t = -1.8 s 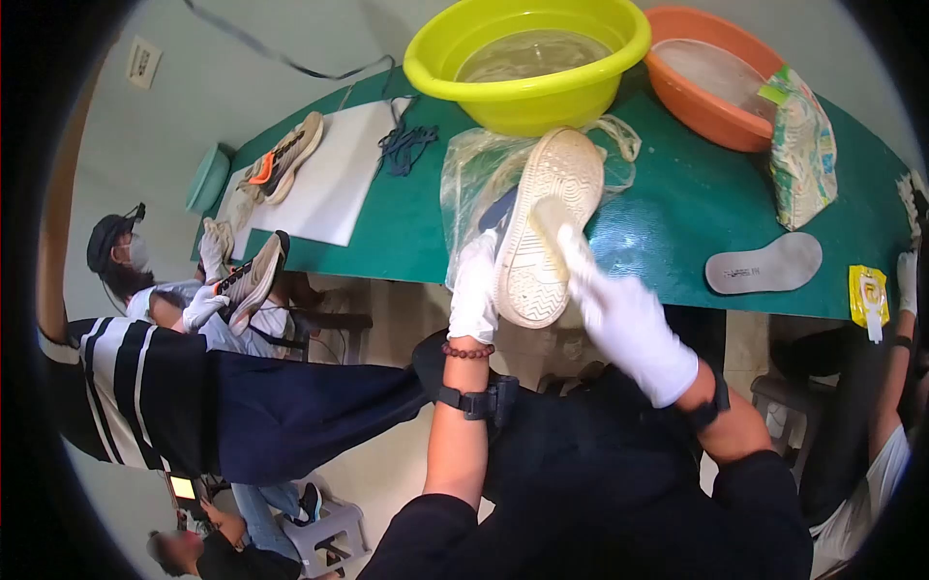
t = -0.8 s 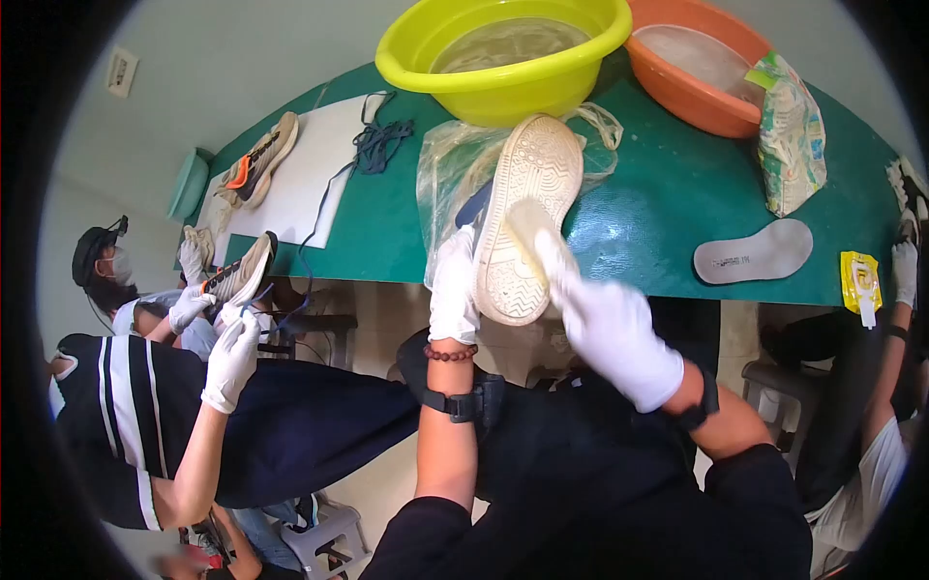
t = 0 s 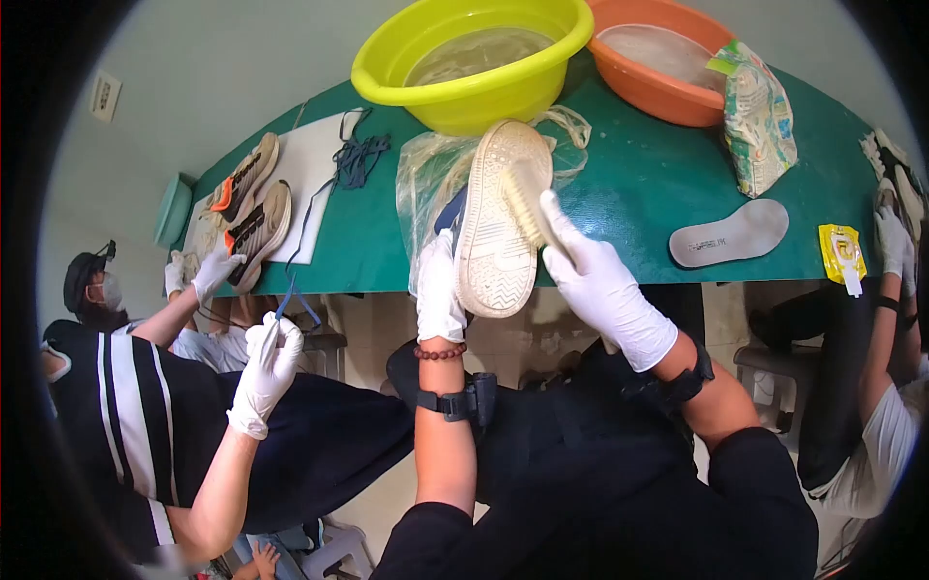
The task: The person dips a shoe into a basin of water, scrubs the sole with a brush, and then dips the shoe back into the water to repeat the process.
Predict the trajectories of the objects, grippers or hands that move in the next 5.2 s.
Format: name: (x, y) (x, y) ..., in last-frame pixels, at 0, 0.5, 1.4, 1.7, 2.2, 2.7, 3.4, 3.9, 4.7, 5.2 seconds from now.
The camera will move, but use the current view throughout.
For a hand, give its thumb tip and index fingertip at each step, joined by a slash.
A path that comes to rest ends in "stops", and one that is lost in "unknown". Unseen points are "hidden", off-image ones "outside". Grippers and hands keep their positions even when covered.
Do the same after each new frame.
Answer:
cream scrubbing brush: (539, 216) (551, 225) (510, 204) (531, 156) (541, 142) (551, 187) (535, 187) (504, 292) (584, 226) (573, 226)
right hand: (552, 258)/(545, 203) (571, 266)/(553, 208) (520, 238)/(495, 193) (534, 155)/(529, 149) (544, 146)/(546, 148) (550, 206)/(537, 171) (543, 224)/(534, 186) (531, 338)/(508, 291) (594, 260)/(591, 206) (591, 270)/(591, 202)

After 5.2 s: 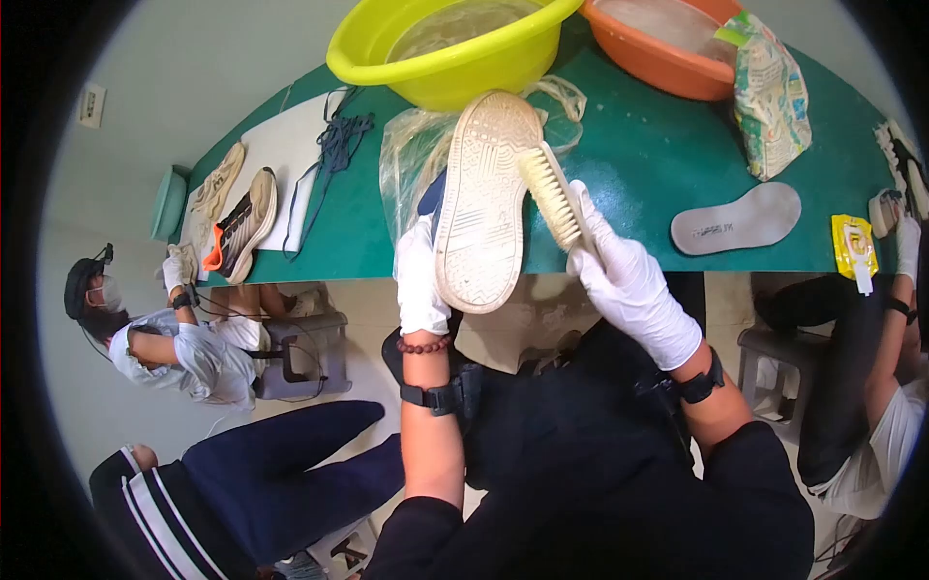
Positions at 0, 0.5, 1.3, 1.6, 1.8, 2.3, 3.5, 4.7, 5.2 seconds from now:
cream scrubbing brush: (562, 210) (562, 238) (566, 250) (554, 260) (544, 267) (557, 214) (537, 157) (574, 137) (566, 177)
right hand: (581, 259)/(582, 184) (571, 270)/(547, 271) (578, 280)/(552, 298) (573, 295)/(550, 311) (566, 315)/(540, 313) (576, 276)/(575, 209) (561, 193)/(528, 155) (589, 154)/(575, 129) (572, 215)/(564, 170)

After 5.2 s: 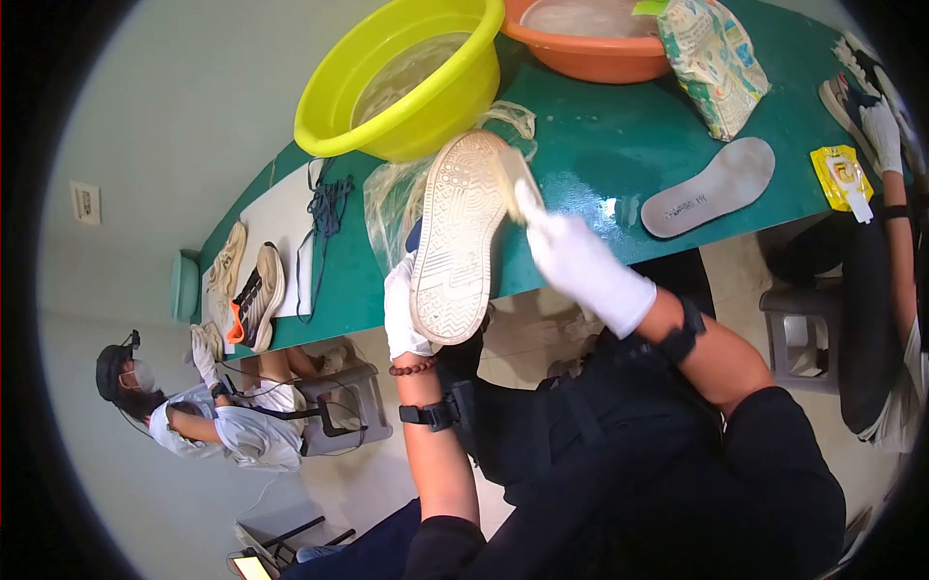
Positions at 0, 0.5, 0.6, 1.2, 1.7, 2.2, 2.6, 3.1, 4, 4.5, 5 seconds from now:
cream scrubbing brush: (523, 197) (477, 243) (473, 230) (462, 215) (464, 237) (460, 340) (456, 314) (455, 295) (445, 248) (501, 154) (472, 148)
right hand: (536, 231)/(520, 191) (506, 294)/(474, 238) (514, 275)/(478, 225) (509, 266)/(459, 217) (519, 282)/(462, 242) (517, 339)/(455, 345) (521, 324)/(454, 313) (516, 309)/(457, 293) (477, 277)/(431, 241) (510, 168)/(499, 132) (484, 163)/(475, 130)

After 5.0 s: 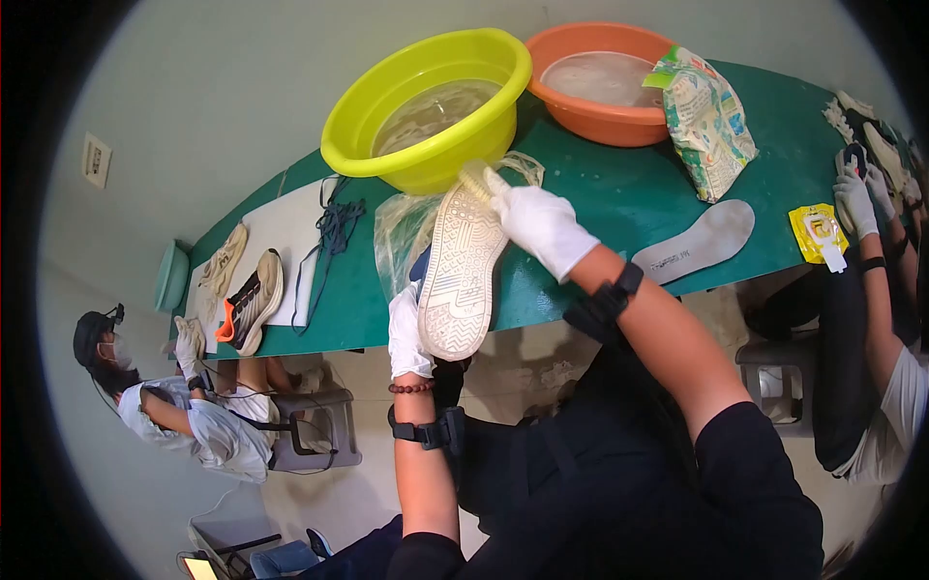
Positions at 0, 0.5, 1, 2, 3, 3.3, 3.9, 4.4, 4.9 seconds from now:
cream scrubbing brush: (489, 191) (511, 215) (487, 328) (461, 346) (462, 283) (498, 222) (539, 243) (582, 259) (581, 260)
left hand: (421, 287)/(438, 286) (416, 286)/(442, 284) (431, 291)/(438, 284) (433, 297)/(432, 287) (438, 300)/(434, 292) (433, 291)/(439, 287) (419, 287)/(434, 283) (414, 291)/(428, 283) (425, 290)/(431, 286)
right hand: (499, 205)/(493, 175) (511, 233)/(517, 201) (508, 353)/(491, 300) (501, 360)/(462, 334) (498, 308)/(462, 274) (518, 248)/(504, 209) (550, 272)/(540, 229) (600, 290)/(592, 246) (598, 289)/(590, 247)

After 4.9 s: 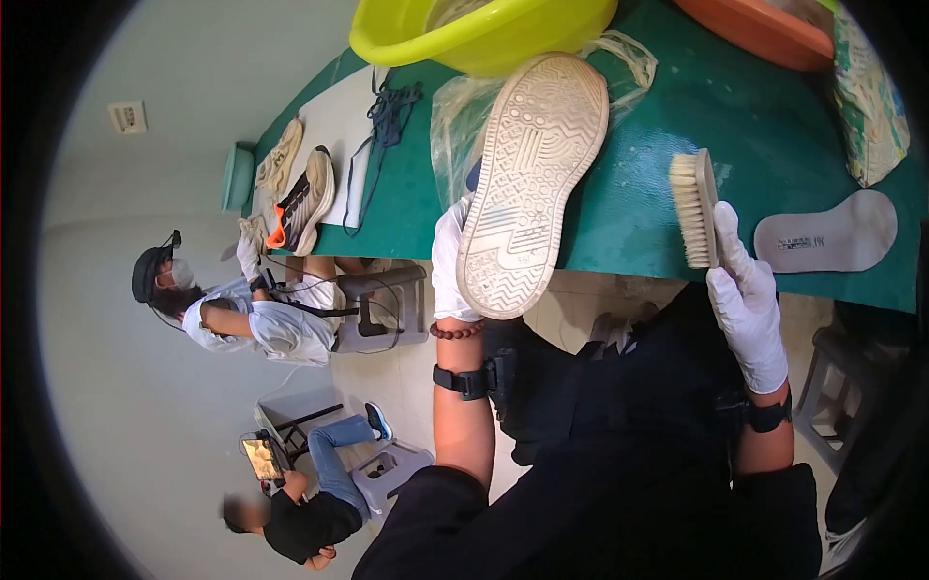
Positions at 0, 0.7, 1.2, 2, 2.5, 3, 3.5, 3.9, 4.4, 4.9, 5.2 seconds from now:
white and navy sneaker: (528, 184) (531, 184) (529, 187) (533, 185) (528, 181) (529, 179) (455, 193) hidden outside outside outside
cream scrubbing brush: (698, 217) (707, 212) (596, 246) (539, 231) (602, 103) (685, 216) (683, 217) (695, 226) (694, 216) (695, 215) (700, 209)
left hand: (481, 211)/(492, 202) (481, 208)/(492, 198) (456, 189)/(504, 191) (468, 191)/(505, 195) (467, 196)/(500, 187) (459, 186)/(495, 179) (331, 297)/(368, 149) unknown
right hand: (710, 268)/(714, 202) (717, 259)/(721, 199) (620, 299)/(614, 233) (580, 271)/(533, 218) (612, 129)/(604, 81) (701, 259)/(699, 196) (708, 275)/(698, 209) (717, 280)/(709, 209) (715, 272)/(706, 202) (717, 272)/(709, 197) (721, 269)/(713, 188)

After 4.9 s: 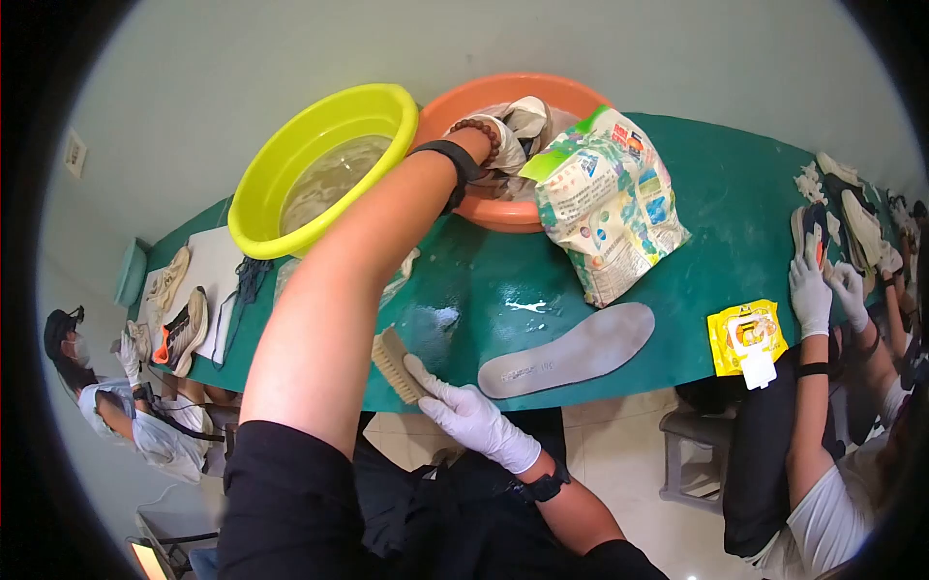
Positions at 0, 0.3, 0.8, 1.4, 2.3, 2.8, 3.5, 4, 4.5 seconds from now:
white and navy sneaker: (511, 138) (515, 141) (525, 136) (464, 112) (442, 125) (436, 113) (432, 136) (434, 124) (440, 124)
left hand: (502, 174)/(496, 168) (509, 169)/(505, 165) (505, 166)/(503, 163) (467, 86)/(456, 97) (428, 89)/(421, 106) (427, 78)/(422, 93) (433, 95)/(425, 103) (427, 86)/(420, 93) (432, 81)/(424, 83)

